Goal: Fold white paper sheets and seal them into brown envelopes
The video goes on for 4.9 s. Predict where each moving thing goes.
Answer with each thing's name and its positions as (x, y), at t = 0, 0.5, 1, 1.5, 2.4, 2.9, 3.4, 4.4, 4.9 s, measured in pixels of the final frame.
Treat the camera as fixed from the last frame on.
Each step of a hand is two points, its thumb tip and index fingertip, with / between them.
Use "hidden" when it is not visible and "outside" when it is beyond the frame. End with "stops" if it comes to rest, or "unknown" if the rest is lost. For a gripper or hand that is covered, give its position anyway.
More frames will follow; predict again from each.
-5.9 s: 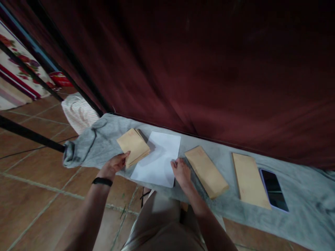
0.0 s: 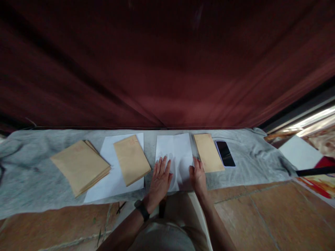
white paper sheet: (174, 160) (174, 159) (174, 159) (174, 159) (174, 161) (175, 159) (173, 155) (182, 142) (173, 160)
left hand: (169, 174)/(170, 162) (172, 159)/(172, 149) (171, 175)/(171, 163) (172, 191)/(174, 175) (158, 184)/(164, 183) (159, 173)/(160, 172) (157, 160)/(155, 164) (159, 147)/(155, 149) (158, 154)/(158, 157)
right hand: (192, 166)/(192, 158) (174, 156)/(173, 148) (179, 157)/(180, 148) (185, 186)/(184, 172) (193, 185)/(188, 181) (194, 174)/(191, 174) (190, 161)/(191, 167) (212, 128)/(209, 132) (185, 153)/(185, 144)

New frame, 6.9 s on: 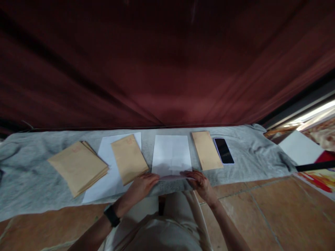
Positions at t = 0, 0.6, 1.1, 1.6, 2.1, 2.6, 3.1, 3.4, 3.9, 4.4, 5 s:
white paper sheet: (172, 158) (171, 154) (171, 152) (171, 150) (171, 148) stops
left hand: (156, 180)/(160, 181) (155, 160)/(154, 162) (156, 155)/(154, 157) (156, 149)/(154, 151) (157, 143)/(155, 145) (157, 138)/(155, 140) (158, 138)/(155, 139) (157, 138)/(154, 138) (172, 150)/(172, 142) (165, 147)/(162, 139) (167, 146)/(163, 138)
right hand: (190, 179)/(186, 176) (190, 162)/(189, 166) (188, 158)/(189, 160) (187, 153)/(189, 155) (186, 147)/(189, 149) (186, 142)/(189, 144) (178, 145)/(180, 138) (173, 149)/(175, 141) (175, 147)/(176, 140) (176, 145)/(179, 137) (178, 145)/(181, 137)

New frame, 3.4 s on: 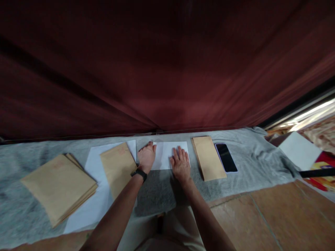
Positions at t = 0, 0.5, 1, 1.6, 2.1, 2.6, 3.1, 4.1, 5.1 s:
white paper sheet: (168, 155) (170, 155) (170, 155) (170, 155) (171, 155) (173, 155) (171, 172) stops
left hand: (154, 146)/(151, 146) (171, 160)/(170, 150) (163, 157)/(160, 147) (166, 155)/(160, 146) (165, 161)/(163, 152) (162, 183)/(160, 169) (163, 189)/(160, 173) (164, 190)/(160, 174) (163, 175)/(159, 161)
right hand: (172, 159)/(174, 149) (175, 156)/(174, 148) (176, 153)/(178, 144) (177, 153)/(180, 144) (173, 146)/(173, 141) (186, 154)/(185, 157) (186, 175)/(186, 165) (160, 169)/(157, 160) (176, 195)/(174, 195)

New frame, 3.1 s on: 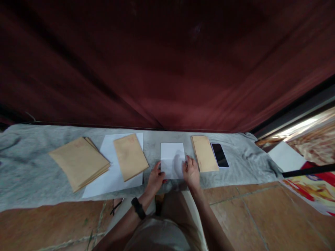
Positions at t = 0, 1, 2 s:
left hand: (165, 173)/(162, 162) (166, 174)/(162, 162) (165, 161)/(163, 151)
right hand: (184, 163)/(185, 156) (163, 158)/(161, 150) (176, 176)/(174, 177)

